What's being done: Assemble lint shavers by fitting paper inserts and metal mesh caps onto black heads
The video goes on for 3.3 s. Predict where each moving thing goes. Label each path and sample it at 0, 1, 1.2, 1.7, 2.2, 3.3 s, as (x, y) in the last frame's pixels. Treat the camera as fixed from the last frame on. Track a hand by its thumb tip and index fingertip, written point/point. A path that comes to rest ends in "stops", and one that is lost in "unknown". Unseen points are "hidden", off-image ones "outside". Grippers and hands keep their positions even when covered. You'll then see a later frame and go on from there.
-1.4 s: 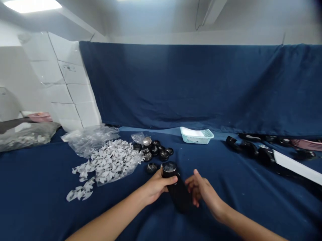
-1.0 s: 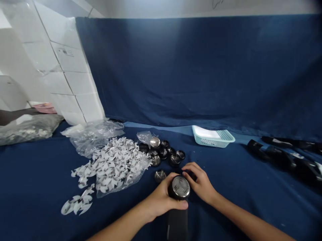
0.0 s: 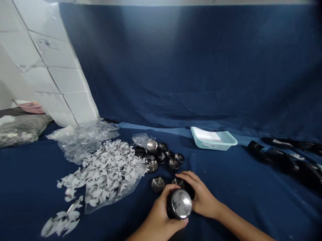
black lint shaver body: (178, 222) (176, 221) (177, 222) (175, 216) (176, 219) (176, 225)
metal mesh cap: (181, 204) (180, 201) (182, 202) (176, 191) hidden hidden
metal mesh cap: (179, 183) (188, 177) (189, 176) (191, 173) (180, 187) (180, 190)
left hand: (185, 222)/(181, 190) (184, 222)/(182, 190) (185, 221)/(182, 192) (183, 208)/(178, 185) (185, 212)/(183, 188) (186, 212)/(182, 187)
right hand: (183, 197)/(176, 177) (184, 184)/(185, 166) (184, 181)/(186, 167) (191, 181)/(195, 172) (181, 202)/(183, 171) (182, 206)/(179, 178)

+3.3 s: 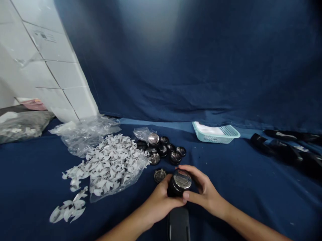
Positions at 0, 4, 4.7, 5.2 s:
black lint shaver body: (179, 213) (215, 200) (169, 194) (162, 190)
metal mesh cap: (182, 179) (194, 176) stops
left hand: (188, 200)/(184, 177) (191, 209)/(202, 194) (153, 175)/(178, 186) (152, 172)/(174, 181)
right hand: (184, 195)/(181, 168) (196, 183)/(193, 197) (128, 158)/(129, 153) (137, 151)/(128, 146)

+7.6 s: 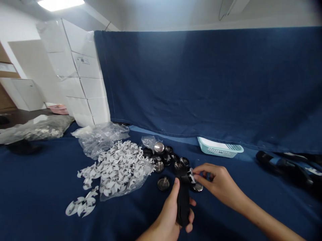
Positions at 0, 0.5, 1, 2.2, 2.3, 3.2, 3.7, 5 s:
black lint shaver body: (183, 197) (184, 195) (184, 196) (190, 208) (190, 207) (186, 204) (192, 200) (190, 211)
white blade insert: (192, 176) (193, 175) (192, 174) (197, 184) (197, 185) (191, 184) (191, 179) (191, 190)
metal mesh cap: hidden hidden hidden (176, 157) (172, 158) (209, 178) (216, 188) (220, 185)
left hand: (175, 178)/(195, 203) (178, 180)/(190, 192) (175, 178)/(195, 197) (175, 181)/(204, 201) (175, 181)/(204, 201) (173, 179)/(201, 198) (180, 181)/(202, 196) (179, 184)/(201, 198)
right hand: (196, 175)/(192, 175) (195, 176)/(195, 181) (196, 176)/(194, 178) (176, 162)/(173, 151) (171, 165)/(166, 150) (209, 185)/(207, 173) (215, 194)/(214, 181) (216, 188)/(217, 174)

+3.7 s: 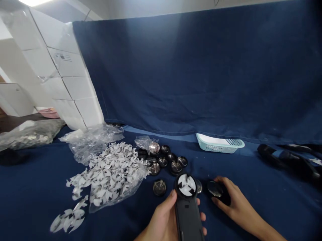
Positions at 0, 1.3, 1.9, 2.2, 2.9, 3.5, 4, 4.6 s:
black lint shaver body: (188, 211) (187, 222) (190, 226) (188, 222) (186, 221) (185, 219) (185, 221) (185, 223)
white blade insert: (187, 185) (188, 197) (192, 203) (189, 199) (186, 199) (188, 197) (188, 197) (188, 200)
metal mesh cap: (216, 189) (220, 187) (224, 189) (212, 205) (204, 205) (209, 205) (215, 214) (216, 215)
left hand: (174, 188)/(199, 204) (174, 191)/(199, 205) (177, 193)/(202, 212) (175, 190)/(198, 208) (175, 191)/(195, 203) (175, 193)/(186, 190) (175, 194)/(186, 190) (176, 197)/(187, 192)
right hand: (215, 196)/(213, 182) (216, 190)/(216, 175) (226, 204)/(220, 160) (210, 234)/(195, 183) (212, 218)/(188, 187) (215, 216)/(187, 186) (220, 218)/(186, 192) (222, 223)/(189, 197)

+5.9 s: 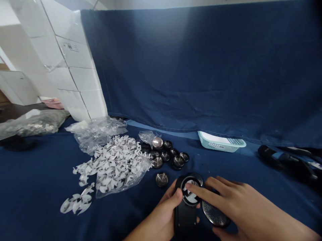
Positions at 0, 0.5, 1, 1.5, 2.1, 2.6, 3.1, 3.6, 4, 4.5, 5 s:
black lint shaver body: (186, 211) (186, 210) (187, 208) (185, 203) (181, 198) (176, 190) (172, 191) (174, 186) (175, 186) (176, 184) (176, 188)
metal mesh cap: (215, 212) (203, 194) (194, 189) (192, 182) (190, 177) (181, 170) (180, 172) (184, 172) (186, 173) (186, 171) (187, 174)
left hand: (180, 189)/(189, 183) (178, 183)/(191, 182) (174, 176)/(193, 180) (173, 175)/(195, 186) (169, 173)/(181, 174) (164, 168)/(178, 172) (165, 169)/(174, 171) (173, 177)/(170, 165) (176, 181)/(170, 165) (175, 179)/(169, 166) (178, 183)/(171, 169)
right hand: (220, 214)/(186, 186) (208, 204)/(191, 174) (199, 199)/(182, 176) (188, 189)/(190, 170) (186, 184)/(192, 167) (188, 184)/(187, 150) (183, 184)/(176, 161) (185, 178)/(180, 163) (188, 166)/(183, 168) (186, 167)/(180, 166) (184, 182)/(179, 165)

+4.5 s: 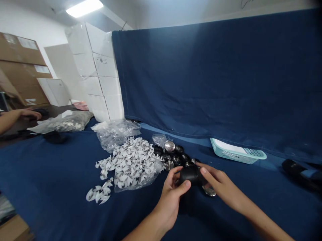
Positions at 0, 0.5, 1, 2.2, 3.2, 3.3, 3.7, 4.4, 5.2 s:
black lint shaver body: (190, 187) (190, 191) (189, 199) (195, 196) (250, 199) (258, 199) (253, 202) (243, 204) (245, 182)
metal mesh cap: (200, 175) (202, 178) hidden hidden (258, 212) (260, 210) (280, 216) hidden hidden
left hand: (190, 182)/(183, 169) (193, 186)/(185, 171) (186, 177)/(192, 177) (202, 202)/(191, 178) (219, 237)/(216, 200) (215, 231)/(214, 197) (213, 234)/(216, 202) outside/(224, 230) outside/(223, 240)
right hand: (200, 172)/(193, 170) (199, 186)/(193, 169) (199, 176)/(192, 171) (204, 176)/(191, 182) (256, 227)/(243, 192) (262, 224)/(247, 192) outside/(268, 208) (252, 190)/(238, 183) (264, 201)/(255, 193)

